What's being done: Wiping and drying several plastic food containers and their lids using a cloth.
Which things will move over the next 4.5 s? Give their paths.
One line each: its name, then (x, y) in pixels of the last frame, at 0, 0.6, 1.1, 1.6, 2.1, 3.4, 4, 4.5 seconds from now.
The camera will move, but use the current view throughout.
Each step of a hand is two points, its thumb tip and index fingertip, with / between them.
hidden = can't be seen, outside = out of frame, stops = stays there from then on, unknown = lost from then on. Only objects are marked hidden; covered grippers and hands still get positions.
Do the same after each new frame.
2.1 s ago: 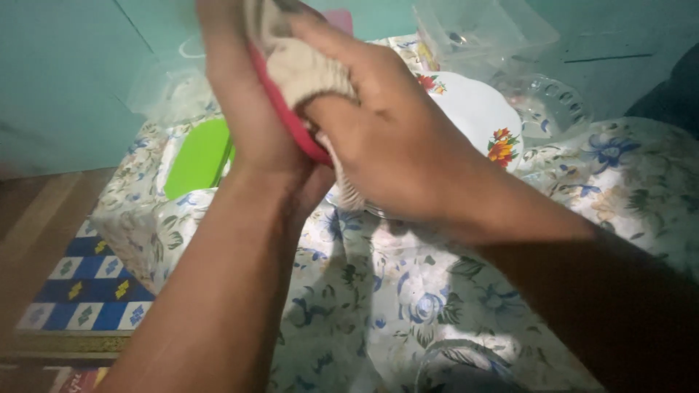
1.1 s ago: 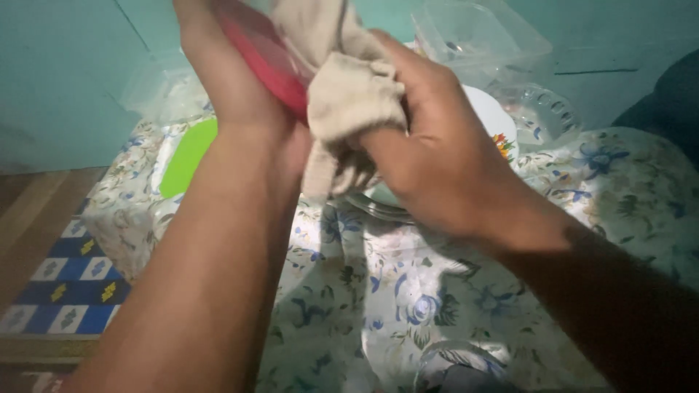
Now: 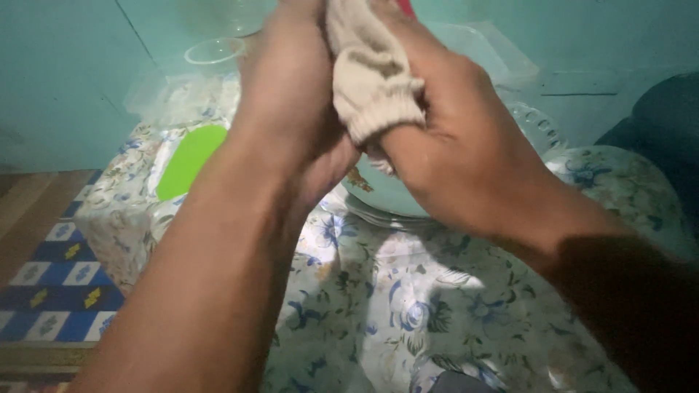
red square plastic lid: (404, 8) (400, 13) (385, 31) (394, 34) (371, 63) (364, 8) (340, 59) (335, 100)
beige cloth: (371, 76) (354, 82) (367, 106) (378, 113) (408, 82) (373, 107) (382, 123) (386, 100)
left hand: outside outside outside/(363, 12) outside/(373, 14) outside outside (238, 16)/(342, 8) (251, 35)/(360, 8)
right hand: (384, 105)/(350, 46) (373, 110)/(315, 5) (374, 122)/(317, 10) (390, 137)/(356, 32) (420, 96)/(404, 25) (382, 117)/(343, 41) (389, 117)/(348, 73) (410, 117)/(374, 34)

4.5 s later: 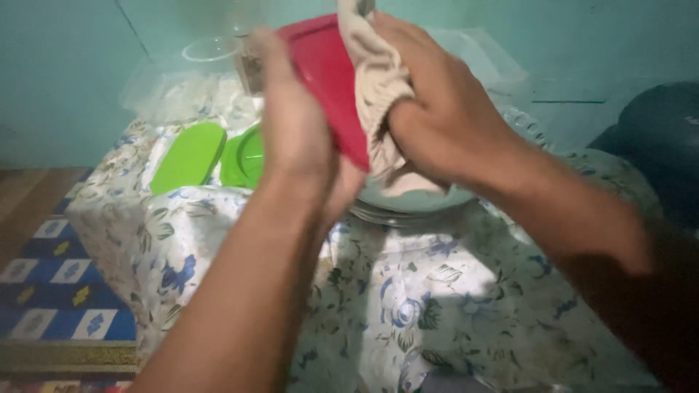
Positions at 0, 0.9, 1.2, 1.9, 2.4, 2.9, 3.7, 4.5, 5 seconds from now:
red square plastic lid: (328, 82) (321, 118) (313, 90) (416, 117) (412, 146) (413, 152) stops
beige cloth: (378, 93) (396, 82) (404, 72) (488, 156) (480, 170) (475, 165) (469, 143) (481, 152) (501, 92)
clear round plastic lid: hidden hidden hidden (287, 149) (287, 149) (287, 149) (292, 153) (297, 138) (396, 22)
clear round plastic lid: hidden hidden hidden (287, 149) (287, 149) (287, 149) (292, 153) (297, 138) (396, 22)
left hand: (248, 25)/(355, 4) outside/(391, 77) (339, 3)/(367, 37) (370, 89)/(360, 78) (373, 144)/(365, 120) (370, 128)/(365, 118) (288, 142)/(258, 139) (278, 138)/(268, 134) (336, 25)/(335, 19)
right hand: (401, 110)/(368, 29) (407, 63)/(383, 36) (404, 61)/(387, 39) (480, 133)/(471, 127) (469, 154)/(474, 142) (467, 159)/(478, 137) (460, 128)/(449, 103) (471, 137)/(459, 104) (497, 46)/(468, 37)

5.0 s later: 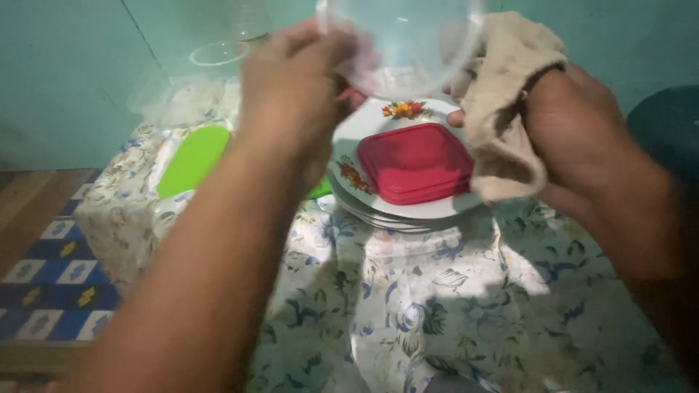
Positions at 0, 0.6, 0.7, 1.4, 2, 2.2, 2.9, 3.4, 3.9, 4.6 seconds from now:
beige cloth: (505, 98) (517, 104) (495, 113) (488, 106) (500, 73) (488, 120) (462, 52) (397, 104) (398, 113) (379, 106)
clear round plastic lid: (401, 33) (420, 57) (407, 65) (409, 76) (414, 35) (399, 94) (401, 81) (360, 90) hidden hidden
clear round plastic lid: (401, 33) (420, 57) (407, 65) (409, 76) (414, 35) (399, 94) (401, 81) (360, 90) hidden hidden
left hand: (341, 34)/(339, 28) (360, 9)/(370, 66) (344, 17)/(359, 50) (373, 65)/(364, 39) (343, 18)/(354, 41) (355, 84)/(358, 75) (354, 34)/(406, 24) (318, 38)/(397, 27) (318, 41)/(397, 23) (318, 23)/(386, 14)
right hand: (501, 54)/(471, 44) (512, 80)/(492, 63) (498, 94)/(480, 86) (485, 87)/(462, 93) (492, 58)/(489, 42) (472, 108)/(477, 83) (456, 35)/(432, 6) (390, 112)/(369, 49) (396, 112)/(373, 49) (372, 103)/(360, 6)

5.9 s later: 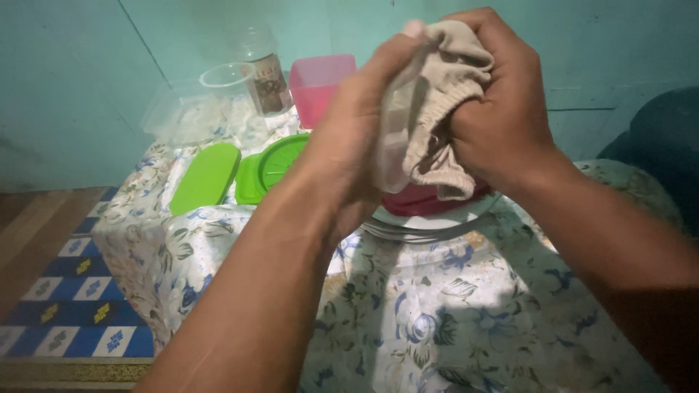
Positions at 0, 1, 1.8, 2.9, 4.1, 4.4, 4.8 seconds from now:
beige cloth: (446, 104) (520, 137) (531, 117) (497, 167) (437, 207) stops
clear round plastic lid: (399, 120) (409, 89) (330, 89) (327, 119) (367, 87) (372, 90) (377, 89)
clear round plastic lid: (399, 120) (426, 73) (448, 99) (427, 152) hidden hidden hidden
left hand: (420, 27)/(455, 54) (480, 98)/(396, 18) (306, 53)/(323, 18) (297, 126)/(307, 116) (323, 54)/(365, 44) (327, 54)/(361, 40) (324, 61)/(360, 47)
right hand: (415, 83)/(430, 57) (478, 111)/(482, 91) (611, 133)/(591, 130) (490, 140)/(474, 142) (429, 184)/(353, 62) (411, 182)/(356, 57) (404, 181)/(344, 62)

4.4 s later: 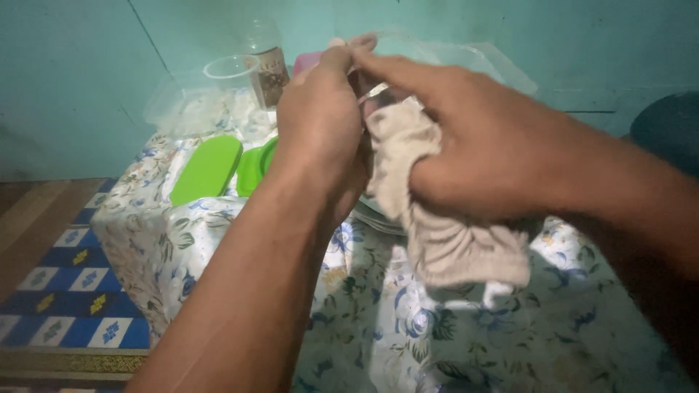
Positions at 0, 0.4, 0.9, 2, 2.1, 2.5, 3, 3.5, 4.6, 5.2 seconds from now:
beige cloth: (437, 207) (440, 203) (443, 193) (470, 141) (477, 148) (488, 110) (450, 172) (439, 207) (453, 99) (448, 106)
clear round plastic lid: (382, 82) (388, 82) (393, 75) (399, 83) (400, 107) (392, 97) (393, 98) (355, 68) (403, 46) (400, 44)
left hand: (339, 45)/(372, 32) (335, 52)/(370, 39) (342, 53)/(378, 39) (317, 68)/(342, 52) (336, 58)/(343, 52) (356, 62)/(355, 67) (370, 70)/(382, 44) (332, 60)/(324, 23) (413, 41)/(443, 34) (404, 34)/(440, 35)
right hand: (420, 174)/(368, 49) (414, 173)/(355, 53) (434, 157)/(363, 54) (462, 91)/(436, 105) (460, 96)/(437, 105) (479, 84)/(480, 49) (442, 142)/(422, 41) (423, 181)/(408, 108) (449, 126)/(427, 76) (447, 108)/(441, 76)

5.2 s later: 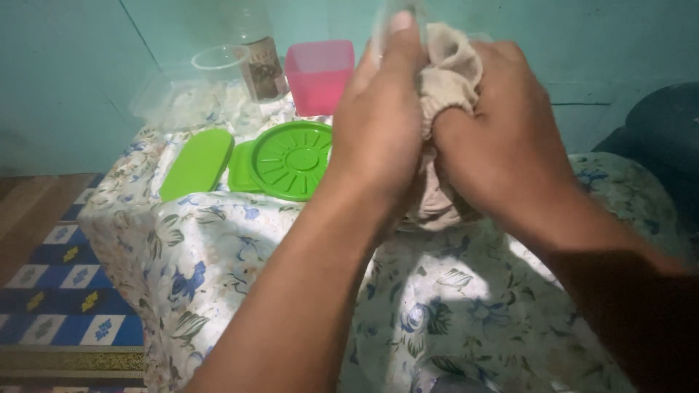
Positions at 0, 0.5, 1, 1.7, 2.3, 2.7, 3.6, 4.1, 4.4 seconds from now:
beige cloth: (446, 98) (411, 98) (410, 147) (412, 159) (418, 163) (439, 149) (466, 119) (440, 147) (430, 114)
clear round plastic lid: (395, 33) (386, 50) (373, 74) (385, 71) (379, 64) (387, 73) (406, 96) (387, 65) hidden
left hand: (400, 21)/(437, 23) (357, 19)/(426, 42) (305, 21)/(402, 45) (338, 20)/(372, 35) (326, 8)/(356, 22) (362, 30)/(379, 41) (379, 43)/(394, 29) (351, 36)/(435, 64) (355, 47)/(432, 44)
right hand: (444, 100)/(439, 66) (418, 116)/(395, 51) (420, 152)/(360, 84) (429, 152)/(400, 96) (417, 142)/(389, 125) (444, 78)/(401, 90) (472, 28)/(426, 50) (444, 90)/(410, 85) (447, 47)/(411, 32)

